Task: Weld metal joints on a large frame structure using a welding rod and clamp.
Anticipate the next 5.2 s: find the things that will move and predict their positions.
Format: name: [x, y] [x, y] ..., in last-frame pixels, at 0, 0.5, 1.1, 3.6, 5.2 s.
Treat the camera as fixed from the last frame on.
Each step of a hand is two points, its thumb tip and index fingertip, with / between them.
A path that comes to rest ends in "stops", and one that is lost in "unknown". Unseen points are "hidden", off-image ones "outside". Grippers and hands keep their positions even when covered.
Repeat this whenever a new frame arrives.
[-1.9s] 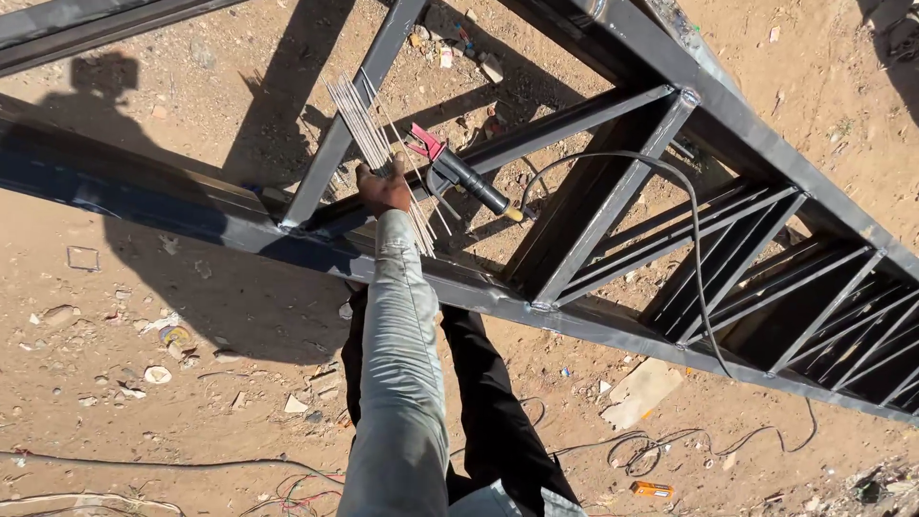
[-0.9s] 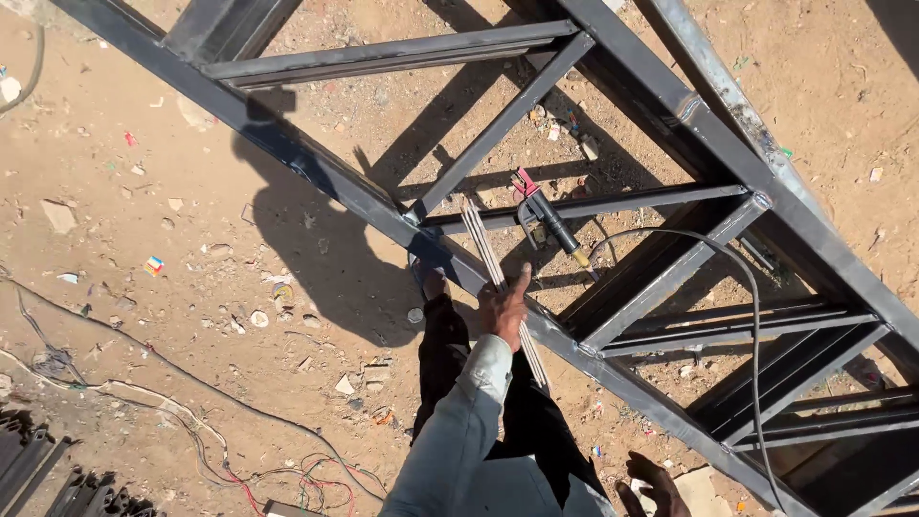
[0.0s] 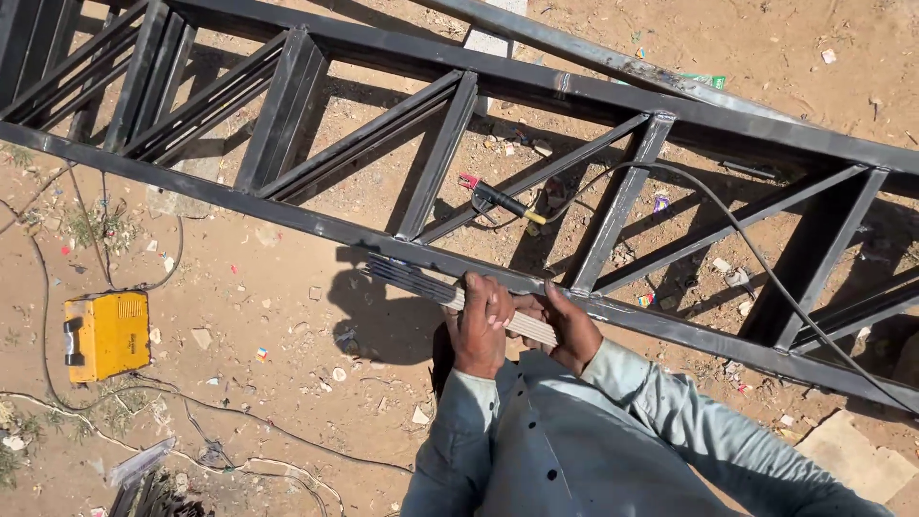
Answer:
bundle of welding rods: [462, 302] [402, 315] [438, 400] [402, 267] [228, 298]
red and black electrode holder: [498, 200] [498, 200] [498, 200] outside outside
left hand: [464, 278]/[483, 302] [417, 301]/[437, 316] [438, 429]/[429, 432] [404, 259]/[416, 260] [192, 260]/[195, 256]
right hand: [561, 282]/[520, 300] [512, 369]/[509, 363] [559, 435]/[564, 423] [555, 34]/[567, 2] outside

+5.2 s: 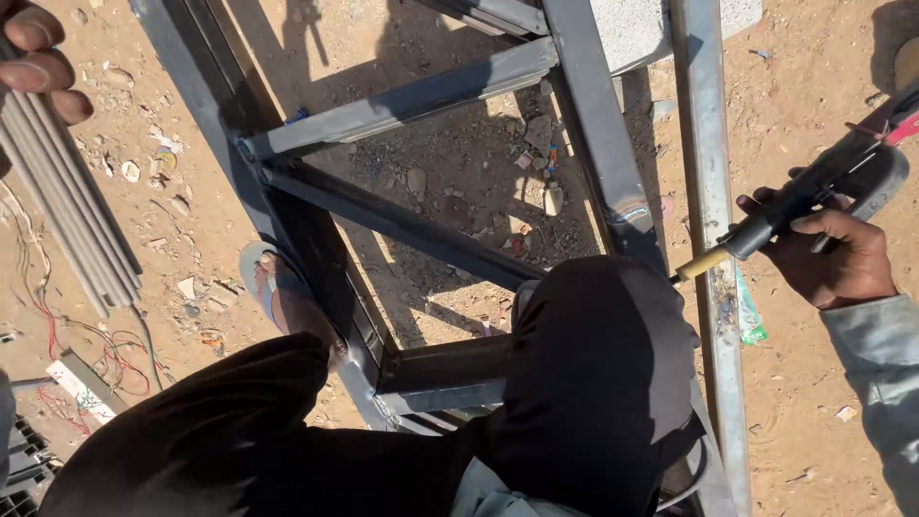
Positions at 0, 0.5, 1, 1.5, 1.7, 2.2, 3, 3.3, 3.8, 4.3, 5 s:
bundle of welding rods: [43, 158] [431, 168] [475, 216] [472, 175] [475, 167] [471, 168] [421, 28] [584, 181] [607, 352] [741, 205] [757, 187]
red and black electrode holder: [818, 184] [888, 223] [728, 174] [682, 207] [679, 212] [708, 218] [804, 241] [907, 247] [699, 300] [824, 147] [819, 142]
single welding rod: hidden hidden hidden [521, 197] [523, 192] [520, 189] [588, 148] [827, 48] [652, 132] [782, 44] [767, 53]
left hand: [29, 56]/[39, 54] [454, 177]/[464, 169] [501, 219]/[498, 219] [490, 208]/[484, 207] [488, 199]/[484, 194] [490, 194]/[476, 195] [436, 87]/[432, 79] [576, 213]/[590, 199] [582, 361]/[620, 309] [727, 238]/[727, 188] [742, 213]/[741, 185]
right hand: [802, 228]/[802, 179] [842, 290]/[896, 249] [727, 234]/[695, 193] [690, 244]/[658, 222] [686, 261]/[656, 226] [699, 272]/[693, 245] [782, 290]/[765, 267] [889, 306]/[858, 241] [649, 330]/[736, 265] [719, 202]/[814, 174] [733, 192]/[813, 168]

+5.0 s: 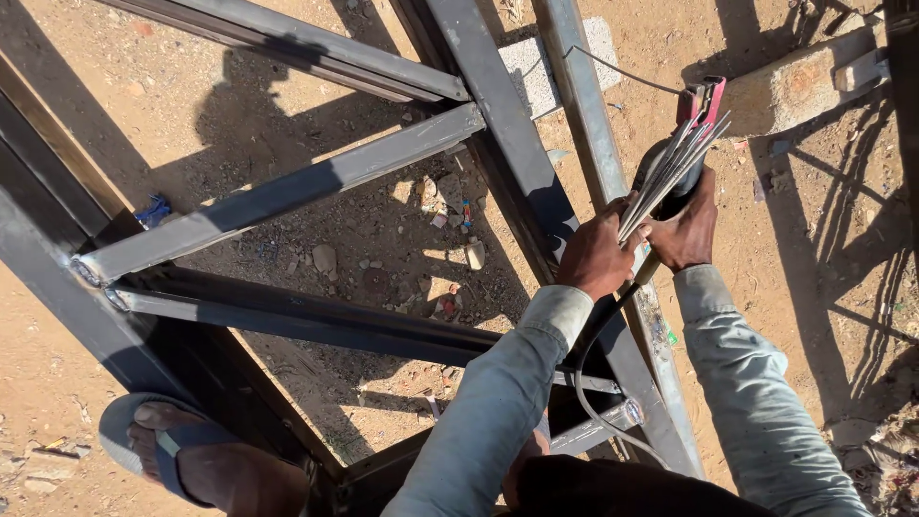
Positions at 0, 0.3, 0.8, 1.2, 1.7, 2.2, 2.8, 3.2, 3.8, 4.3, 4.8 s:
bundle of welding rods: [653, 197] [668, 215] [673, 237] [673, 240] [603, 326] [477, 392] [446, 382] [463, 375] stops
red and black electrode holder: [685, 148] [719, 174] [725, 198] [725, 200] [691, 268] [550, 322] [513, 319] [523, 310] stops
single welding rod: [626, 73] [646, 100] [666, 125] [666, 127] [643, 120] [497, 158] [463, 183] [478, 186] stops
left hand: [650, 224]/[637, 195] [666, 245]/[648, 246] [672, 266]/[665, 248] [670, 271]/[661, 252] [616, 356]/[612, 313] [510, 381]/[514, 360] [480, 367]/[476, 337] [493, 363]/[492, 333] [495, 365]/[498, 342] [497, 365]/[499, 343] [496, 368]/[495, 335]
right hand: [628, 201]/[683, 169] [652, 224]/[697, 197] [660, 244]/[703, 218] [656, 248]/[703, 224] [609, 314]/[670, 264] [531, 362]/[568, 292] [505, 360]/[524, 299] [510, 358]/[535, 295] [517, 356]/[532, 296] stops

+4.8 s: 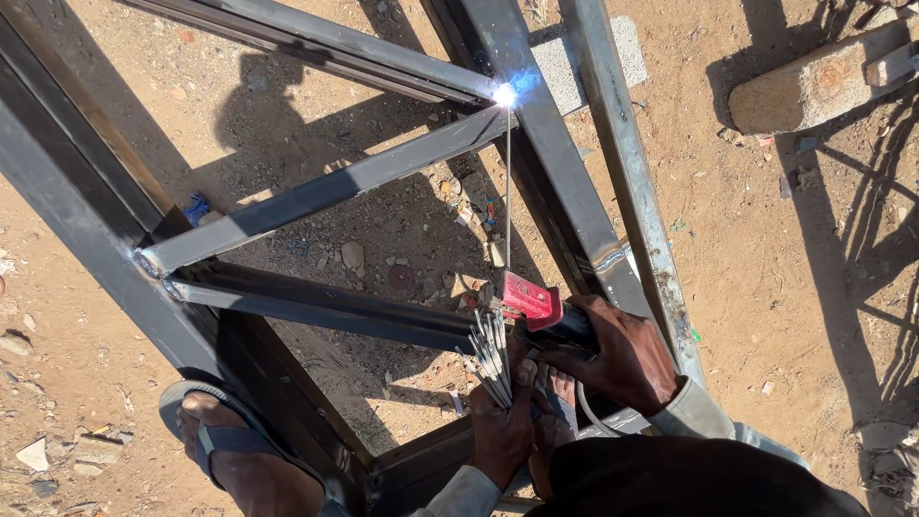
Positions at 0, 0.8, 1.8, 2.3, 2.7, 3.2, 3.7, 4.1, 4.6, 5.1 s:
left hand: [530, 371]/[527, 338] [530, 371]/[541, 364] [533, 370]/[535, 344] [532, 372]/[530, 341] [533, 374]/[534, 352] [531, 373]/[533, 344] [532, 375]/[535, 358] [530, 373]/[533, 365] [533, 370]/[540, 366] [532, 367]/[534, 343]

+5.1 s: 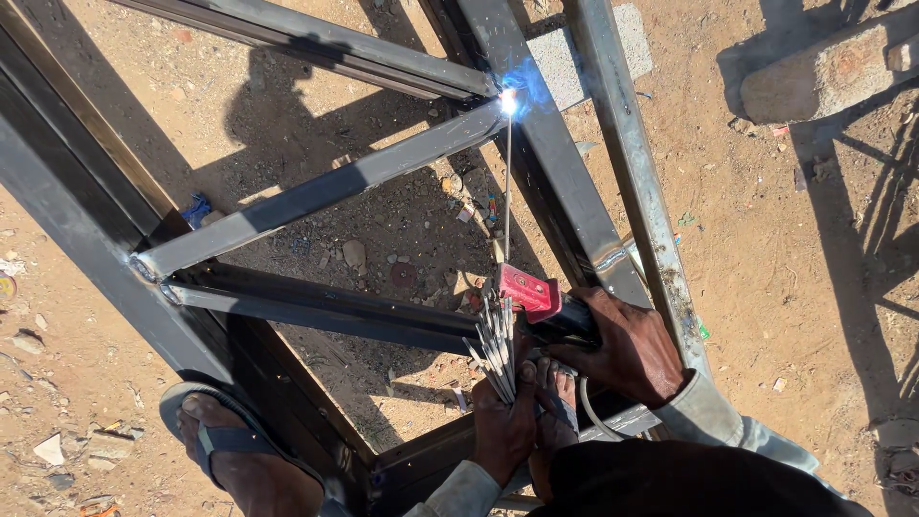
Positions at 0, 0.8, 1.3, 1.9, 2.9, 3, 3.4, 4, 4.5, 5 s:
left hand: [532, 365]/[535, 341] [533, 366]/[537, 352] [534, 366]/[539, 346] [533, 365]/[543, 369] [526, 358]/[532, 333] [521, 356]/[527, 330] [517, 354]/[521, 326] stops
right hand: [553, 353]/[564, 300] [552, 352]/[573, 290] [554, 351]/[576, 286] [553, 349]/[572, 285] [556, 348]/[572, 284] [556, 347]/[573, 281] [556, 344]/[574, 281] [555, 345]/[573, 277] stops

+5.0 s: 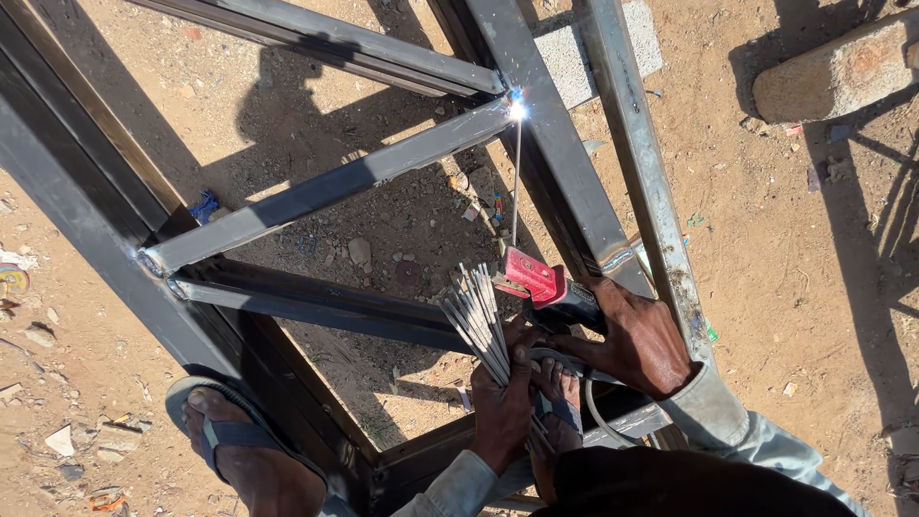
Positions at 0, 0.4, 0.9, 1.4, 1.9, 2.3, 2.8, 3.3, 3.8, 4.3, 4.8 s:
bundle of welding rods: [495, 359] [496, 359] [496, 360] [495, 358] [467, 351] [459, 333] [464, 323] [464, 322] [464, 322] [460, 326] [465, 319]
red and black electrode holder: [554, 290] [554, 289] [552, 288] [551, 287] [518, 269] [515, 248] [522, 239] [519, 235] [517, 238] [508, 240] [514, 232]
single welding rod: [517, 180] [517, 179] [515, 179] [516, 179] [484, 152] [481, 131] [492, 128] [492, 123] [491, 125] [480, 119] [491, 121]
left hand: [521, 350]/[523, 319] [521, 349]/[524, 318] [521, 348]/[523, 318] [520, 346]/[523, 317] [494, 338]/[496, 305] [467, 305]/[480, 280] [477, 296]/[494, 274] stops
right hand: [559, 341]/[581, 271] [560, 340]/[581, 278] [559, 339]/[577, 272] [559, 337]/[578, 267] [528, 320]/[552, 256] [517, 310]/[545, 239] [520, 299]/[550, 230] [520, 295]/[552, 226] [520, 294]/[550, 231] [513, 296]/[538, 228] [514, 295]/[547, 233]

